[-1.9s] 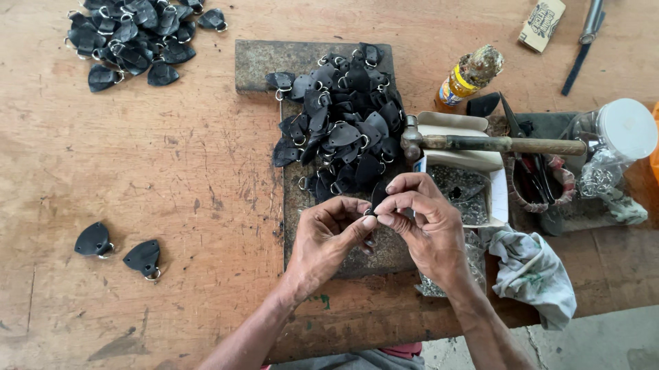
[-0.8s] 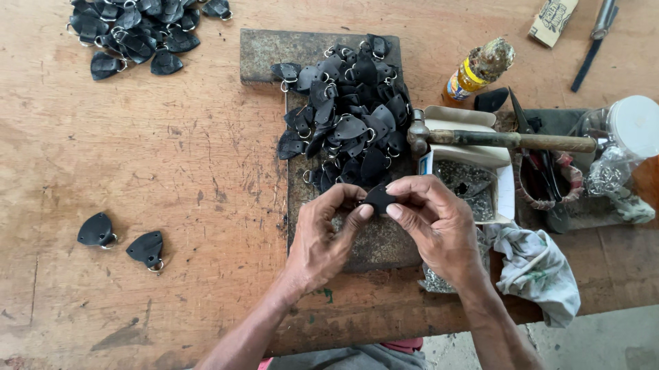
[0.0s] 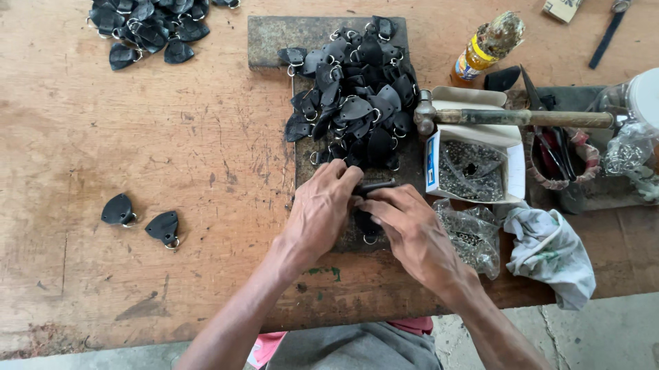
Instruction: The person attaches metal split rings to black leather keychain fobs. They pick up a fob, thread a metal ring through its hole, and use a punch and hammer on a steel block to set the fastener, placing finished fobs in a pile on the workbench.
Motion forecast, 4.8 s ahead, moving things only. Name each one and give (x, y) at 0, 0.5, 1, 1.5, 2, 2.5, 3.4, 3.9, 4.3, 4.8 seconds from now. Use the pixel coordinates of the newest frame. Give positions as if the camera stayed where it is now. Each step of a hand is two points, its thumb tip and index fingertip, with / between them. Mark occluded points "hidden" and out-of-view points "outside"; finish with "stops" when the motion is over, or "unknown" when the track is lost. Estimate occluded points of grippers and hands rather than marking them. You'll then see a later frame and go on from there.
ball-peen hammer with wooden handle: (498, 117) (498, 117) (498, 117) (498, 117) (498, 117) (502, 122) (507, 285) outside (447, 249) (420, 226)
steel punch rod: (369, 186) (321, 211) (345, 211) (350, 221) (350, 219) (355, 221) (372, 239) (375, 236) (358, 223) (342, 219)
black leather fob with ring: (369, 223) (359, 232) (365, 235) (366, 240) (363, 241) (363, 241) hidden hidden hidden (361, 237)
left hand: (348, 194)/(354, 180) (335, 222)/(332, 208) (360, 227)/(354, 221) (360, 236)/(356, 231) (360, 235)/(357, 229) (365, 232)/(359, 227) (366, 244)/(370, 228) (372, 242)/(371, 228) (362, 233)/(359, 222) (354, 239)/(346, 220)
right hand: (376, 222)/(364, 208) (360, 267)/(364, 244) (371, 261)/(364, 250) (368, 266)/(363, 258) (465, 137)/(451, 124) (467, 122)/(476, 105) (479, 281)/(472, 265) outside (437, 262)/(436, 232) (411, 225)/(409, 185)

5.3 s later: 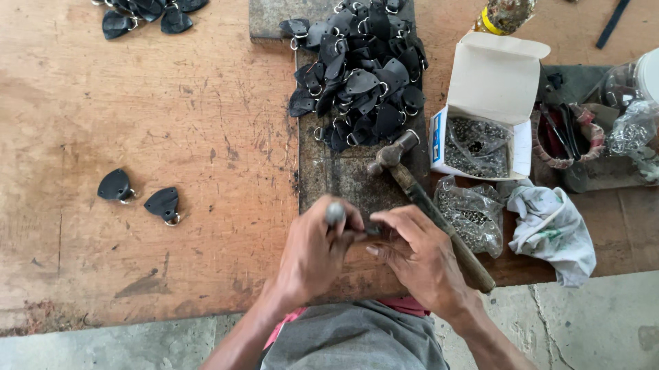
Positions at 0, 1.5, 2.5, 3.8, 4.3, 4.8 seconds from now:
steel punch rod: (336, 217) (95, 209) (128, 177) (34, 149) (71, 149) (145, 112)
black leather fob with ring: (371, 230) (227, 209) (184, 175) (162, 168) (161, 165) (160, 177)
black leather fob with ring: (114, 185) (114, 185) (114, 185) (137, 158) (130, 159) (121, 161)
black leather fob with ring: (163, 202) (163, 202) hidden (140, 175) (130, 183) (119, 192)
left hand: (354, 231)/(348, 226) (211, 207)/(162, 201) (210, 188)/(180, 180) (172, 168)/(130, 147) (180, 162)/(143, 147) (195, 142)/(186, 146)
right hand: (377, 246)/(376, 218) (315, 246)/(311, 231) (290, 219)/(285, 173) (257, 258)/(249, 211) (272, 287)/(249, 262) (290, 266)/(281, 252)

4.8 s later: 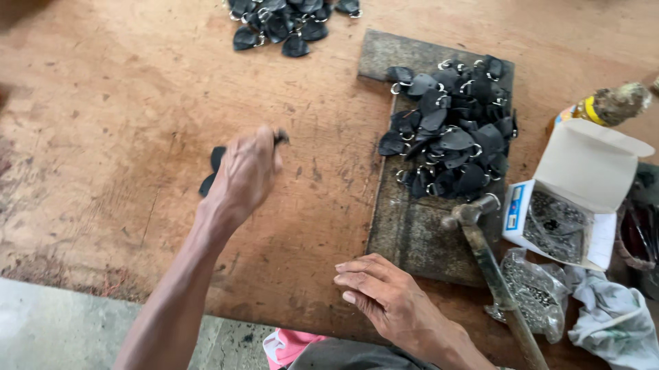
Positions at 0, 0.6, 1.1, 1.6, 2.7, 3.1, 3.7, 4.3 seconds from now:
ball-peen hammer with wooden handle: (492, 271) (487, 257) (510, 267) (515, 274) stops
steel punch rod: (280, 137) (437, 180) (428, 157) (424, 203) (428, 208) (420, 212) stops
black leather fob with ring: (252, 185) (250, 198) stops
black leather fob with ring: hidden (464, 181) (448, 192) (443, 230) (431, 210) (426, 173) (478, 274) (477, 302)
left hand: (282, 157)/(273, 159) (438, 192)/(428, 185) (441, 182)/(426, 180) (448, 239)/(420, 220) (439, 211)/(430, 201) (438, 174)/(428, 163) (464, 267)/(474, 258) (467, 291)/(477, 289)
right hand: (346, 299)/(340, 282) (464, 262)/(469, 239) (478, 254)/(488, 231) (456, 252)/(457, 245) (513, 296)/(512, 286) (517, 290)/(516, 282) (519, 290)/(524, 284) (480, 290)/(503, 265)

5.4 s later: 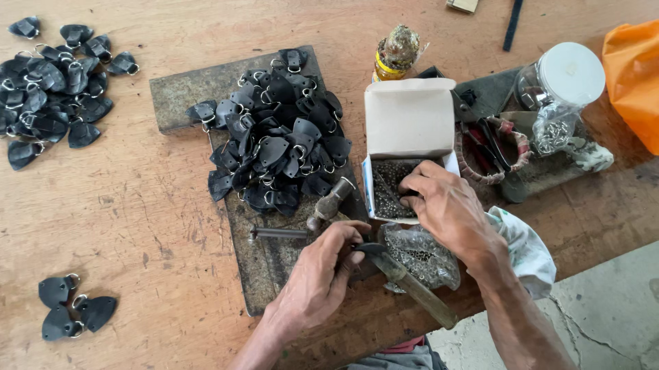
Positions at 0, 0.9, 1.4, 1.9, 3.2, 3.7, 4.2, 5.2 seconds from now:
black leather fob with ring: (369, 249) (350, 212) (339, 221) (334, 213) (338, 212) (336, 213) (358, 259) (310, 272)
left hand: (357, 251)/(355, 237) (342, 234)/(341, 219) (341, 238)/(340, 230) (342, 232)/(342, 229) (347, 234)/(345, 227) (346, 233)/(343, 226) (348, 268)/(346, 264) (272, 240)/(275, 223)
right hand: (413, 199)/(405, 188) (378, 230)/(375, 222) (352, 231)/(346, 219) (343, 231)/(334, 225) (351, 229)/(350, 218) (346, 230)/(348, 215) (371, 263)/(365, 245) (318, 262)/(302, 253)

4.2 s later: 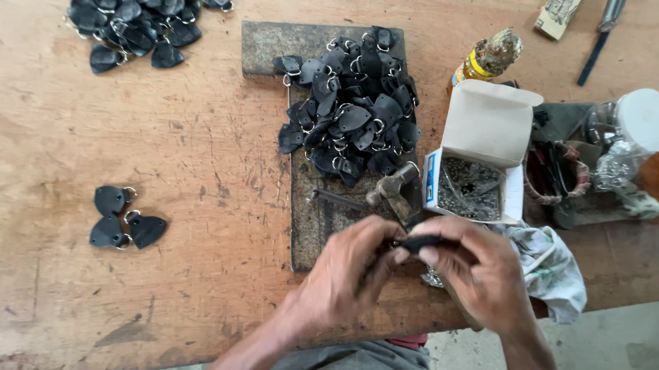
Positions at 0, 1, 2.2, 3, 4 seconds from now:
ball-peen hammer with wooden handle: (409, 221) (409, 221) (409, 221) (409, 221) (422, 237)
steel punch rod: (338, 199) (343, 208) (294, 232) (341, 237) (354, 262)
black leather fob with ring: (417, 244) (357, 247) (352, 250) (355, 257) (351, 267)
left hand: (400, 250)/(398, 246) (322, 208)/(329, 193) (299, 223)/(301, 221) (352, 250)/(349, 241) (346, 264)/(358, 245)
right hand: (418, 252)/(415, 234) (361, 240)/(347, 228) (359, 273)/(356, 262) (359, 282)/(353, 271) (403, 235)/(420, 205)

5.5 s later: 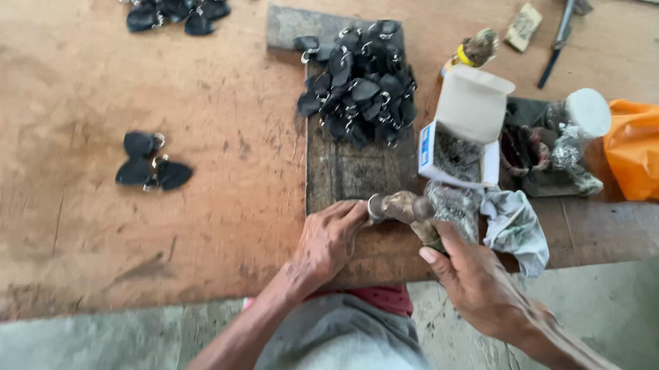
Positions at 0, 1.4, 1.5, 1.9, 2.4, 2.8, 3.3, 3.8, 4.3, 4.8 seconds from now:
ball-peen hammer with wooden handle: (430, 232) (411, 192) stops
steel punch rod: (369, 211) (333, 168) stops
black leather fob with ring: hidden (369, 210) (367, 211) (362, 210) (332, 202) (249, 176) (154, 152) (164, 159) stops
black leather fob with ring: hidden hidden hidden hidden hidden hidden hidden hidden (331, 129) (400, 197)
left hand: (363, 216)/(369, 204) (365, 210)/(364, 178) (362, 208)/(363, 181) (357, 202)/(359, 183) (337, 210)/(341, 194) (267, 211)/(267, 188) (249, 190)/(209, 146) (329, 158)/(328, 124) (326, 140)/(334, 120) (396, 201)/(399, 185)
right hand: (426, 249)/(428, 227) (380, 204)/(371, 211) (379, 202)/(370, 212) (374, 198)/(369, 209) (358, 211)/(353, 207) (334, 218)/(332, 212) (342, 212)/(341, 210) (336, 222)/(336, 213) (414, 214)/(411, 209) (452, 228)/(448, 220)

